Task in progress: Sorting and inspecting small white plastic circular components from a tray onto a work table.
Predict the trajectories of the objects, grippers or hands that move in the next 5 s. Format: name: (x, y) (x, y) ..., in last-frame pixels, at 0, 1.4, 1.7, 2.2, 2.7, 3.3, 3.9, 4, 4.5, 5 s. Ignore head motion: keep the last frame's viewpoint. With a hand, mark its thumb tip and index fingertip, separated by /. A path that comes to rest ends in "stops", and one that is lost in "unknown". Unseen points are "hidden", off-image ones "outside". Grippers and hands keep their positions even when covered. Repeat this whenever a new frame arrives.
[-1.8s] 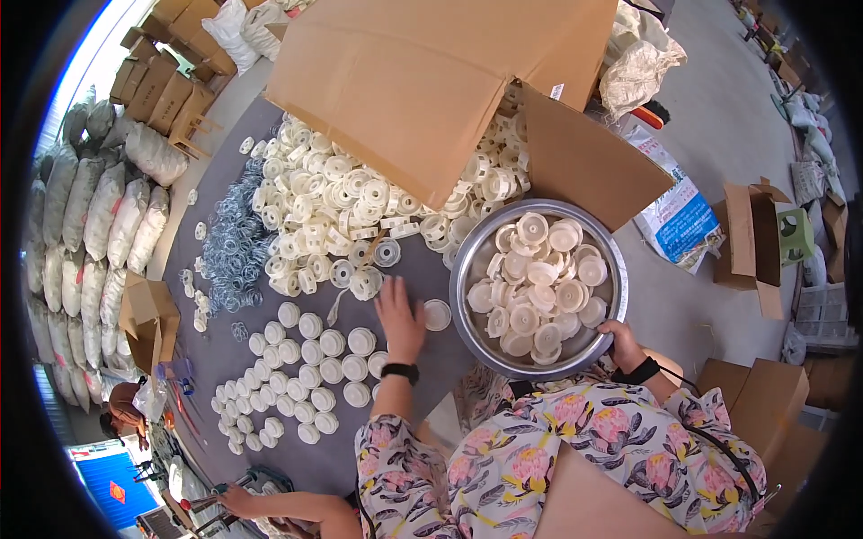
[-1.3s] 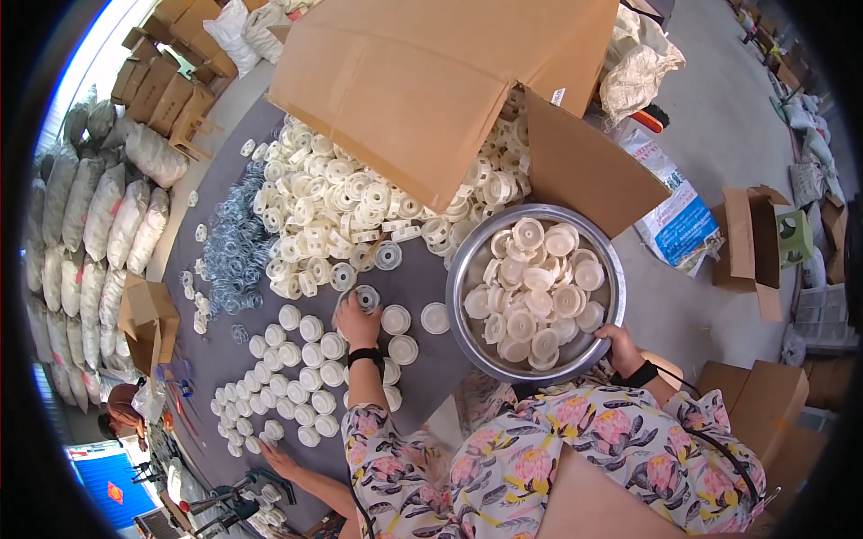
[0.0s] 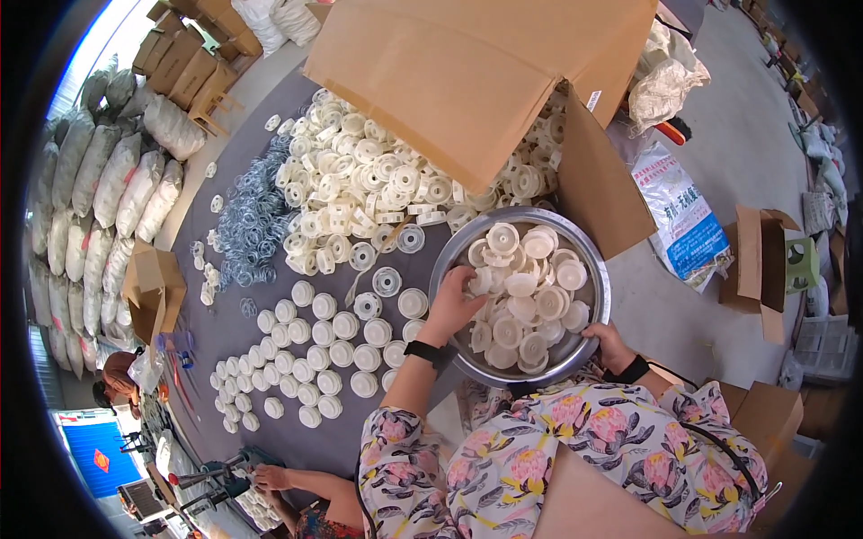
steel bowl of white caps: (520, 296) (514, 299) (531, 288) (544, 288) (543, 288) (405, 264) (352, 114) (348, 117) stops
white round plastic cap: (480, 280) (384, 286) stops
white round plastic cap: hidden (491, 242) (435, 234) (403, 241) (407, 246) (403, 259) (398, 272) stops
left hand: (484, 298)/(472, 274) (491, 271)/(483, 249) (431, 248)/(427, 240) (399, 241)/(388, 232) (407, 261)/(406, 240) (372, 314)/(373, 303) (371, 376)/(365, 363) (372, 364)/(365, 350) (334, 213)/(311, 194) (351, 248)/(339, 228)
right hand: (586, 331)/(575, 314) (580, 329)/(570, 311) (590, 326)/(582, 309) (603, 334)/(595, 313) (604, 333)/(594, 317) (488, 284)/(478, 282) (387, 130)/(386, 139) (388, 133)/(386, 143) (413, 182)/(423, 155) (383, 237)/(394, 215)

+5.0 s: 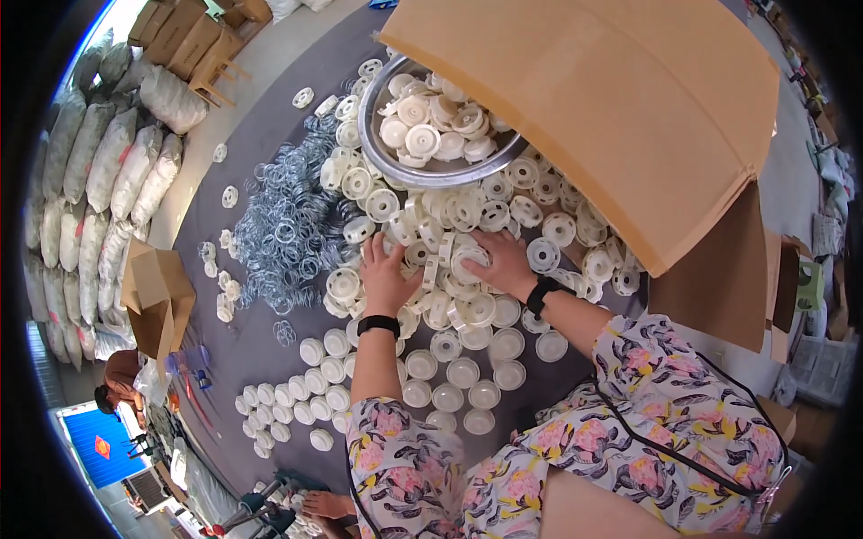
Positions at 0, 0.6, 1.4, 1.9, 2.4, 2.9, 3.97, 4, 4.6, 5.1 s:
white slotted plastic wheel: (445, 345) (445, 345) (445, 345) (445, 345) (414, 358) (415, 369) hidden hidden (475, 373) (475, 373)
white round plastic cap: (504, 311) (504, 311) (504, 311) (504, 311) (504, 311) (504, 311) (532, 299) (530, 300) (515, 354) (531, 372)
white slotted plastic wheel: hidden hidden hidden hidden hidden (464, 369) (549, 353) (549, 353) (566, 365) (566, 365)
left hand: (418, 271)/(403, 245) (487, 373)/(471, 344) (435, 423)/(417, 404) (459, 414)/(437, 393) (425, 358)/(396, 343) (429, 375)/(399, 352) (520, 319)/(531, 291) (518, 320)/(528, 294) (494, 354)/(498, 349) (504, 372)/(503, 365)
right hand: (465, 265)/(473, 234) (538, 343)/(537, 308) (454, 402)/(439, 378) (465, 386)/(445, 372) (450, 367)/(431, 351) (471, 368)/(457, 348) (530, 363)/(528, 328) (534, 360)/(534, 327) (545, 346)/(541, 325) (526, 380)/(522, 354)

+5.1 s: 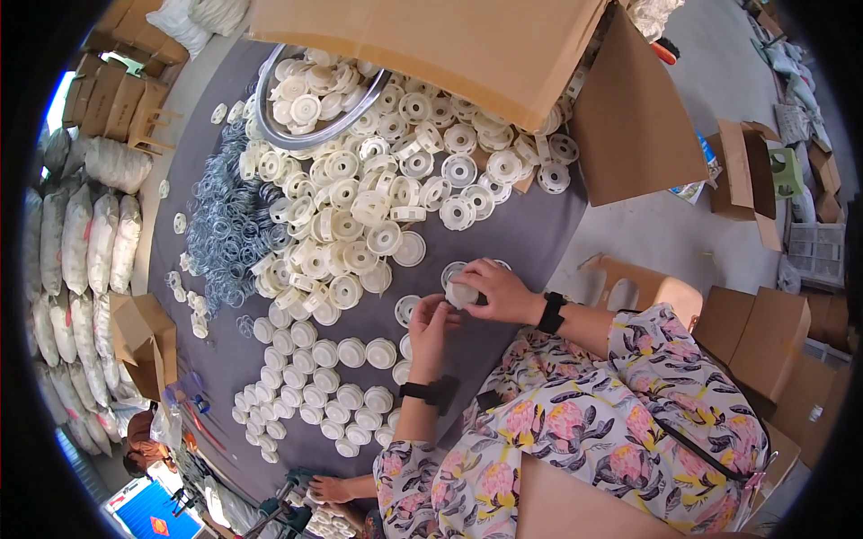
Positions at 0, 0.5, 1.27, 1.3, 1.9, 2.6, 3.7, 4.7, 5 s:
white slotted plastic wheel: hidden (431, 318) (460, 327) (460, 327) (471, 326) stops
white slotted plastic wheel: hidden (459, 211) (479, 199) (479, 199) (477, 253) stops
left hand: (444, 305)/(443, 298) (439, 331)/(415, 304) (472, 350)/(467, 319) (472, 346)/(465, 315) (447, 289)/(438, 262) (410, 253)/(398, 224) (394, 306)/(386, 292) (367, 340)/(346, 321) (377, 338)/(361, 318)
right hand: (469, 307)/(454, 280) (466, 298)/(451, 275) (478, 221)/(470, 213) (485, 222)/(479, 215) (491, 252)/(481, 232) (497, 208)/(484, 185) (480, 243)/(472, 216) (548, 211)/(537, 222) (551, 204)/(538, 220)

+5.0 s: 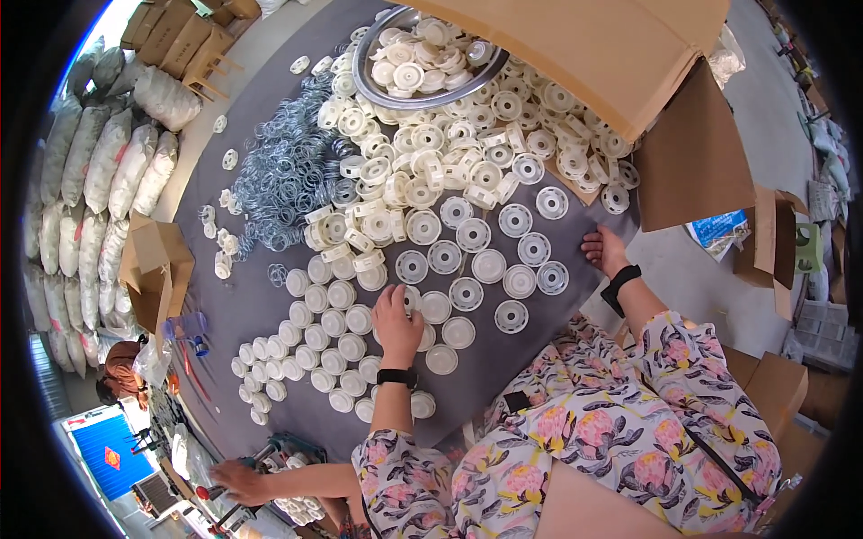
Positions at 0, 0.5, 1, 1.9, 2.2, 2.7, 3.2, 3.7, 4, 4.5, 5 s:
white slotted plastic wheel: (407, 299) (404, 308) (401, 316) (401, 316) (401, 316) hidden hidden hidden hidden hidden hidden
white slotted plastic wheel: hidden hidden (374, 263) (399, 264) (399, 264) (423, 262) hidden hidden hidden hidden hidden
white slotted plastic wheel: hidden hidden hidden (359, 249) (359, 256) (375, 307) stops
white slotted plastic wheel: (423, 226) (423, 226) (423, 226) (423, 226) (423, 226) (423, 226) (423, 225) (520, 246) (563, 232) stops
left hand: (412, 314)/(402, 290) (438, 284)/(414, 252) (388, 274)/(375, 255) (365, 262)/(354, 247) (380, 275)/(372, 260) (426, 277)/(417, 255) (429, 248)/(428, 229) (516, 271)/(517, 257) (556, 260)/(565, 246) (557, 257)/(566, 245) (451, 261)/(439, 238)

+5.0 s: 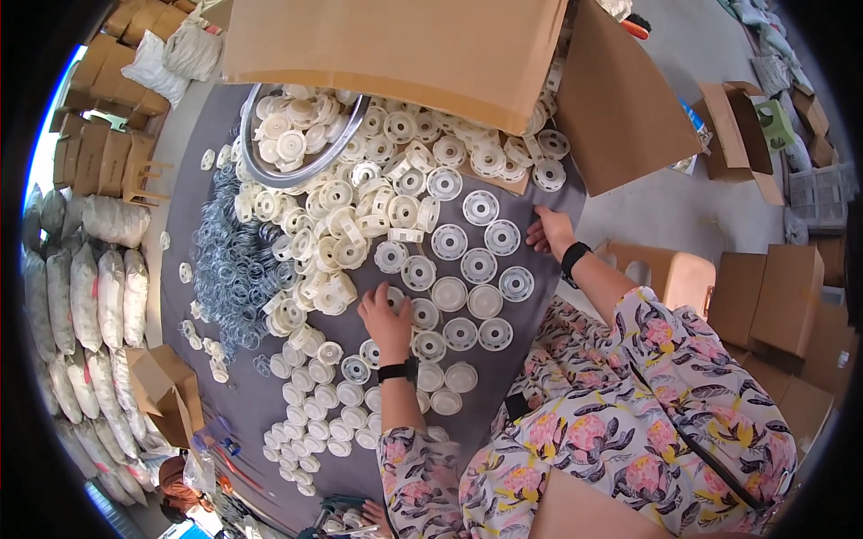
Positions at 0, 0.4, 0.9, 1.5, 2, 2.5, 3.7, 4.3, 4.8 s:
white slotted plastic wheel: hidden hidden hidden hidden hidden hidden (328, 337) (345, 332) (347, 335)
left hand: (405, 301)/(384, 285) (399, 276)/(389, 249) (409, 284)/(388, 251) (407, 280)/(391, 258) (386, 281)/(371, 280) (361, 317)/(352, 313) (341, 331)/(321, 329) (355, 336)/(338, 329) (350, 317)/(329, 304)

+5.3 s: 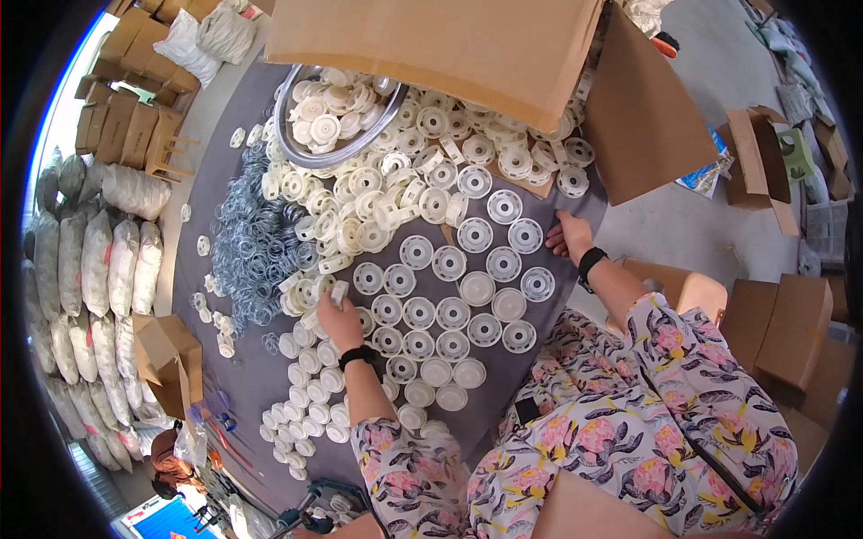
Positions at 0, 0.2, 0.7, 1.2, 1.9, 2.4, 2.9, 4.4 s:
white slotted plastic wheel: (337, 291) (370, 289) (499, 363) stops
white slotted plastic wheel: hidden (324, 293) (324, 293) (325, 293) (316, 314) (443, 294) stops
white slotted plastic wheel: hidden hidden hidden hidden hidden hidden (326, 289) (486, 403)
left hand: (351, 297)/(332, 286) (376, 293)/(360, 286) (498, 370)/(497, 350) (335, 300)/(310, 287) (323, 321)/(309, 312) (436, 297)/(425, 284) (346, 297)/(327, 287) (470, 399)/(468, 402)

